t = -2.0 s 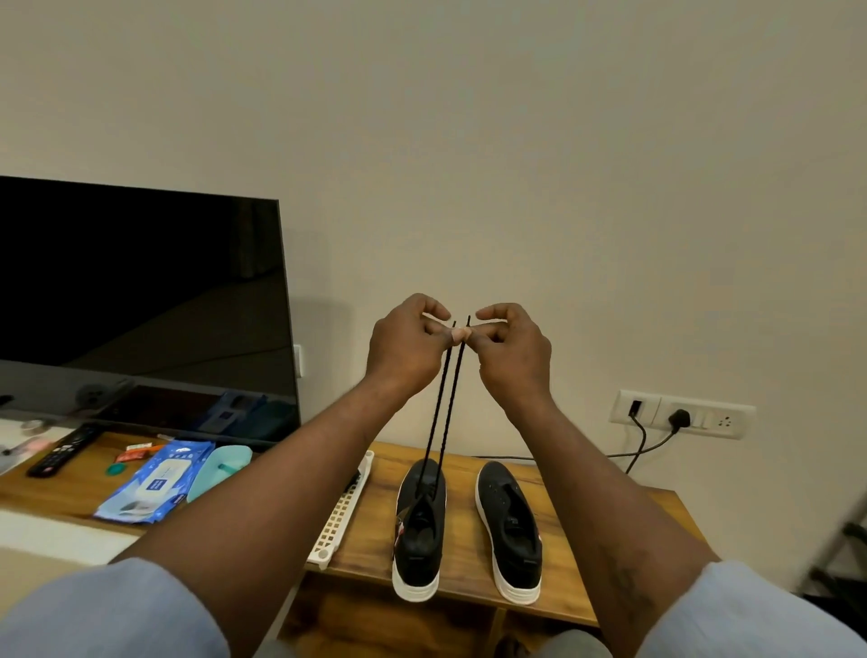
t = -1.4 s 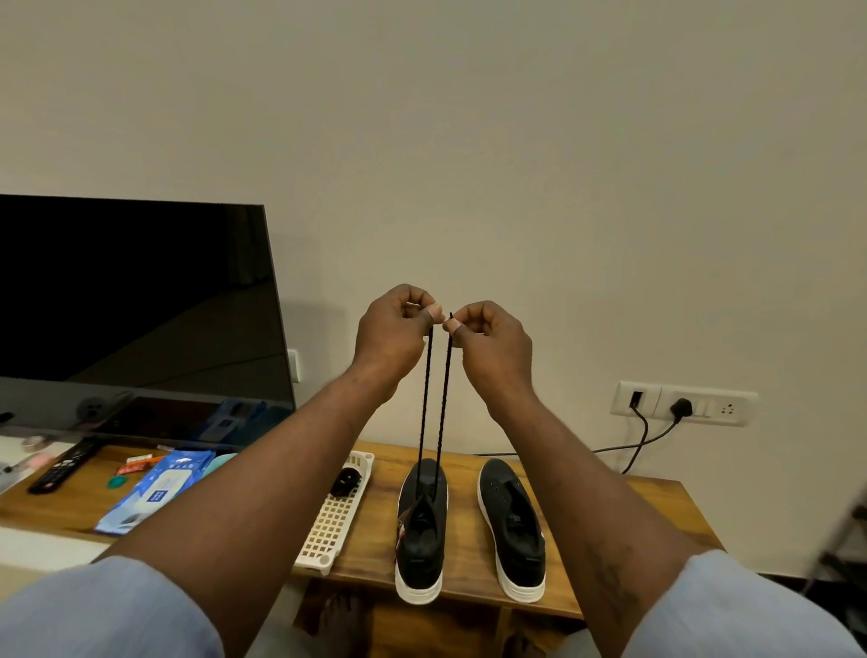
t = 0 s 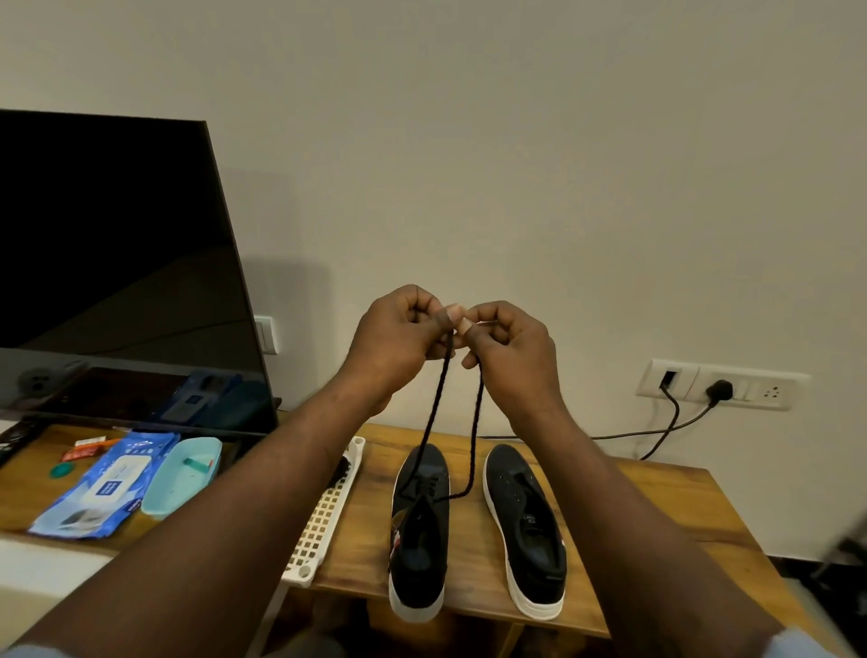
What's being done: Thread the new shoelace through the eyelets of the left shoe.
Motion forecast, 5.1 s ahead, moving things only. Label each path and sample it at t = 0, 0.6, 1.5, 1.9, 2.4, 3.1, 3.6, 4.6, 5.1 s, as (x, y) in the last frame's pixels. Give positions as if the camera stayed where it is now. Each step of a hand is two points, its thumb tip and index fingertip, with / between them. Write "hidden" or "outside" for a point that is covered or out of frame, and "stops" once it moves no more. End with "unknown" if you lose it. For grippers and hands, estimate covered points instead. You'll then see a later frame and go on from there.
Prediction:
black shoelace: (446, 427) (438, 455) (435, 480) (432, 471) (432, 469) (425, 444) (422, 477) (426, 485) (423, 490)
left hand: (452, 312)/(441, 321) (436, 407)/(438, 396) (431, 438)/(439, 427) (415, 430)/(428, 437) (419, 429)/(423, 435) (357, 405)/(369, 401) (410, 449)/(410, 440) (422, 441)/(411, 439) (398, 476)/(403, 479)
right hand: (466, 321)/(465, 321) (464, 403)/(461, 404) (452, 423)/(450, 425) (447, 435)/(447, 432) (456, 427)/(459, 436) (505, 425)/(501, 435) (444, 474)/(462, 486) (463, 437)/(473, 446) (453, 494)/(460, 498)

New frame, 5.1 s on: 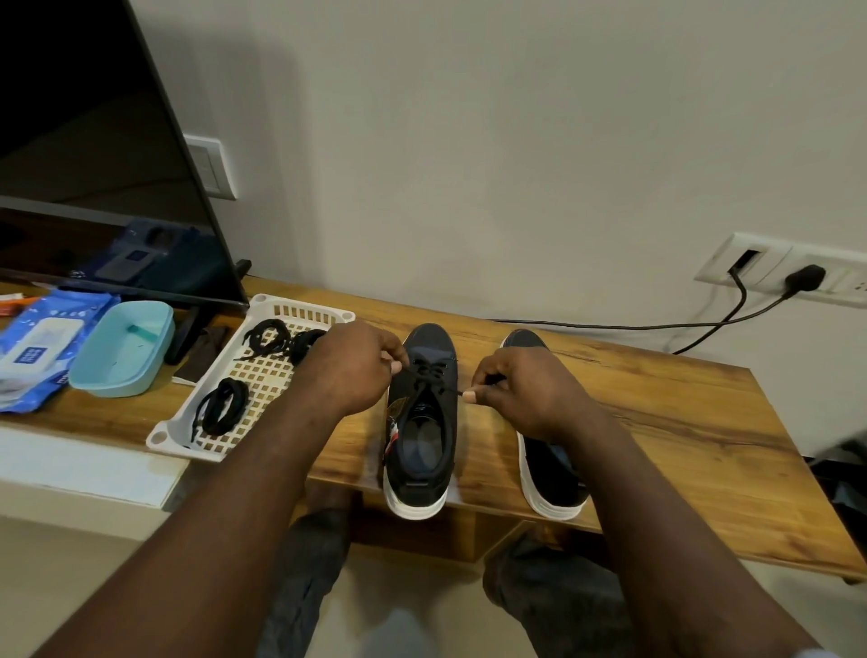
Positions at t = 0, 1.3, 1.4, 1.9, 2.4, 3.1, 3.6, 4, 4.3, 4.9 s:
black shoelace: (428, 379) (428, 390) (427, 390) (435, 377) (439, 367) (445, 352) (435, 379) (440, 359) (434, 357) (436, 377)
left hand: (396, 360)/(403, 363) (406, 385)/(398, 401) (416, 376)/(412, 390) (431, 326)/(438, 341) (425, 325)/(431, 328) (434, 326)/(432, 322) (416, 335)/(416, 334) (444, 334)/(440, 336) (442, 333)/(434, 337) (447, 348)/(430, 348)
right hand: (467, 385)/(477, 390) (462, 408)/(469, 424) (461, 391)/(462, 412) (472, 335)/(455, 347) (474, 323)/(458, 328) (464, 320)/(451, 320) (471, 340)/(459, 336) (447, 339)/(452, 334) (442, 349)/(434, 342) (455, 355)/(435, 342)

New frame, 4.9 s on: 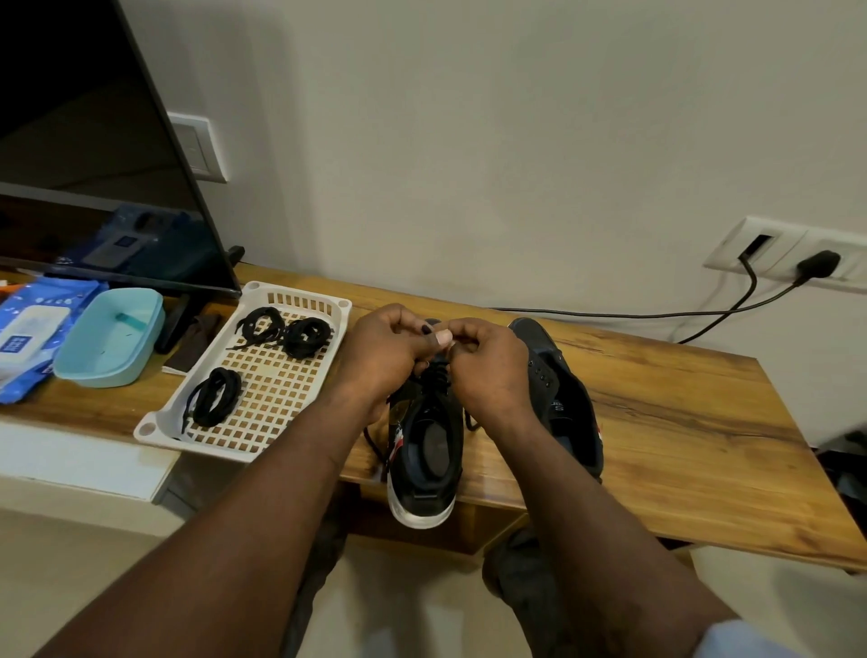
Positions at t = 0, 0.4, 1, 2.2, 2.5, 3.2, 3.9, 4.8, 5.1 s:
black shoelace: (435, 366) (436, 367) (425, 363) (435, 367) (437, 373) (432, 374) (436, 382) (432, 398) (431, 439)
left hand: (447, 336)/(429, 336) (438, 334)/(428, 335) (421, 335)/(430, 334) (394, 326)/(387, 339) (391, 335)/(373, 351) (387, 352)/(387, 337) (421, 374)/(425, 370) (409, 405)/(407, 407) (369, 379)/(364, 380)
right hand: (455, 344)/(433, 330) (459, 341)/(465, 328) (441, 356)/(435, 334) (521, 371)/(506, 369) (522, 375)/(505, 371) (483, 386)/(479, 375) (437, 385)/(446, 366) (441, 392)/(434, 400) (387, 374)/(388, 382)

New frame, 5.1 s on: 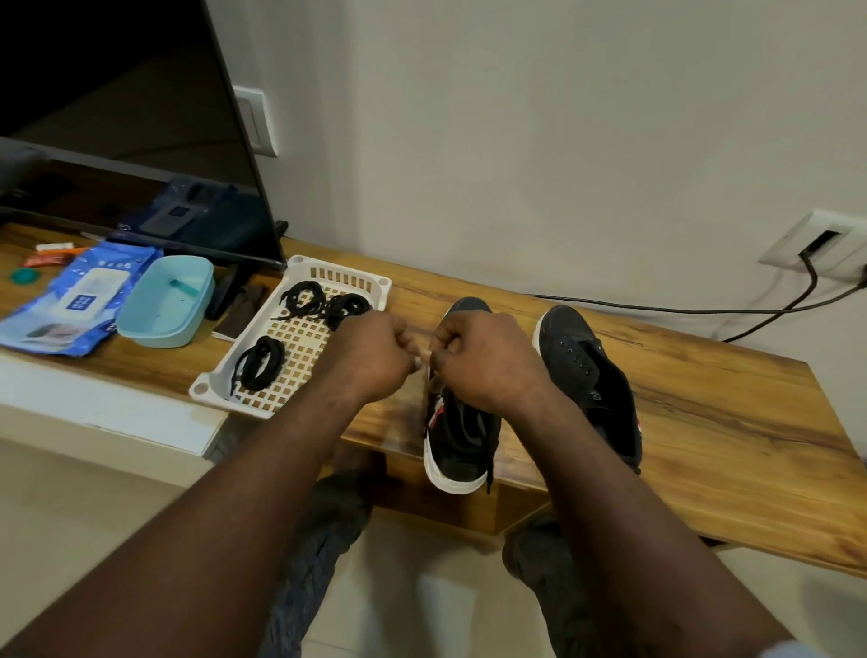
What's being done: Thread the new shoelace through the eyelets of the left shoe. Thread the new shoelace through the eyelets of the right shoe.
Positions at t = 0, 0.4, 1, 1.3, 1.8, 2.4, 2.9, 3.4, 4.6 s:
black sneaker with white sole: (591, 393) (591, 393) (591, 393) (591, 393) (591, 393) (591, 393) (591, 393) (589, 405) (592, 425)
black shoelace: (260, 364) (305, 352) (380, 331) (430, 322) (542, 350) (555, 411) (550, 419) (550, 442) hidden
left hand: (411, 355)/(407, 355) (295, 384)/(281, 361) (379, 314)/(379, 301) (428, 274)/(429, 263) (547, 275)/(550, 283) (600, 334)/(597, 338) (611, 348)/(629, 351) (596, 386)/(583, 384) unknown
right hand: (431, 350)/(432, 358) (378, 358)/(382, 364) (396, 333)/(394, 293) (448, 315)/(454, 297) (587, 354)/(591, 345) (701, 349)/(697, 357) (656, 361)/(666, 376) (613, 402)/(614, 376) (615, 408)/(611, 398)

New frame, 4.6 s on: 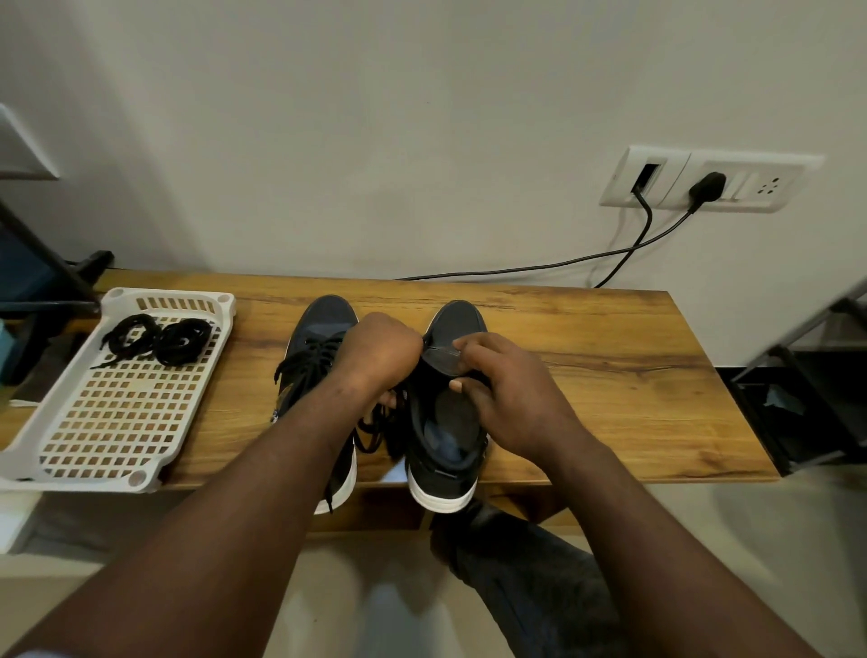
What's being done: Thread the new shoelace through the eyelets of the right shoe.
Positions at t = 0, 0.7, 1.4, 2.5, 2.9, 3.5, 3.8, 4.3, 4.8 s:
black sneaker with white sole: (448, 406) (456, 409) (460, 424) (456, 422) (456, 422) (455, 422) (454, 422) (455, 423) (439, 402)
black shoelace: hidden (404, 443) (405, 446) (386, 417) (386, 419) (387, 424) (385, 423) (385, 421) (373, 412)
right hand: (463, 384)/(456, 375) (477, 417)/(475, 358) (454, 408)/(471, 386) (447, 362)/(444, 363) (446, 362)/(443, 364) (447, 354)/(439, 358) (450, 362)/(436, 351) (453, 361)/(442, 365) (504, 347)/(496, 337)

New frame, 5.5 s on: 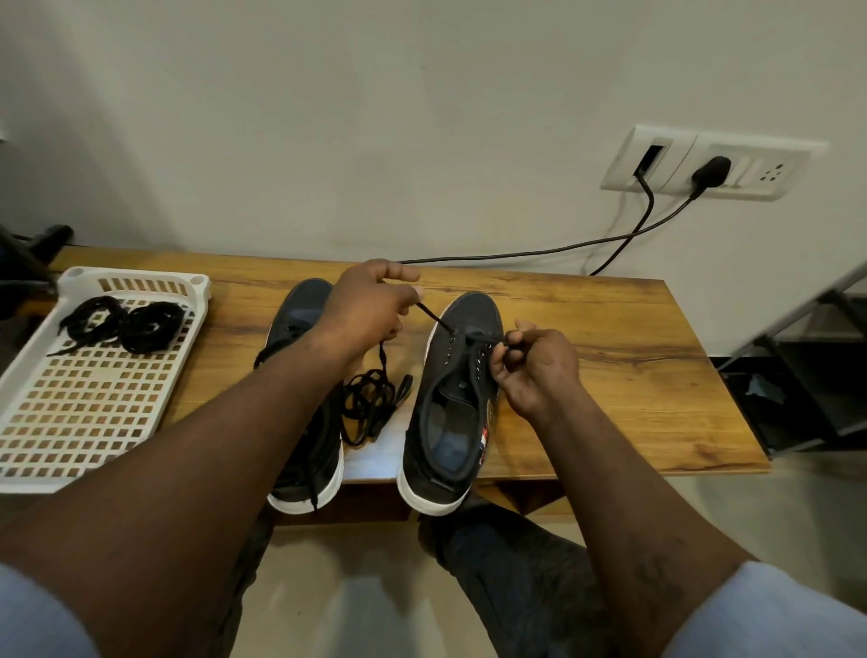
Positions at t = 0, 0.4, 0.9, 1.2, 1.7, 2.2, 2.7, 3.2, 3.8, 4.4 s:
black sneaker with white sole: (452, 403) (441, 410) (442, 413) (438, 412) (441, 414) (443, 414) (441, 414) (444, 414) (458, 416) (460, 419)
black shoelace: (375, 393) (371, 422) (372, 411) (372, 413) (378, 408) (465, 324) (384, 399) (395, 365) (386, 396) (473, 323)
left hand: (410, 292)/(418, 283) (458, 341)/(429, 346) (426, 324)/(413, 343) (421, 327)/(416, 342) (425, 327)/(415, 346) (421, 326)/(412, 348) (428, 329)/(410, 352) (432, 287)/(419, 307) (481, 328)/(455, 339) (431, 349)/(425, 357)
right hand: (517, 346)/(509, 324) (503, 356)/(487, 334) (487, 326)/(485, 327) (457, 330)/(456, 337) (469, 310)/(473, 315) (558, 282)/(549, 276) (445, 330)/(452, 342) (536, 263)/(522, 285) (494, 345)/(506, 357) (524, 291)/(513, 297)

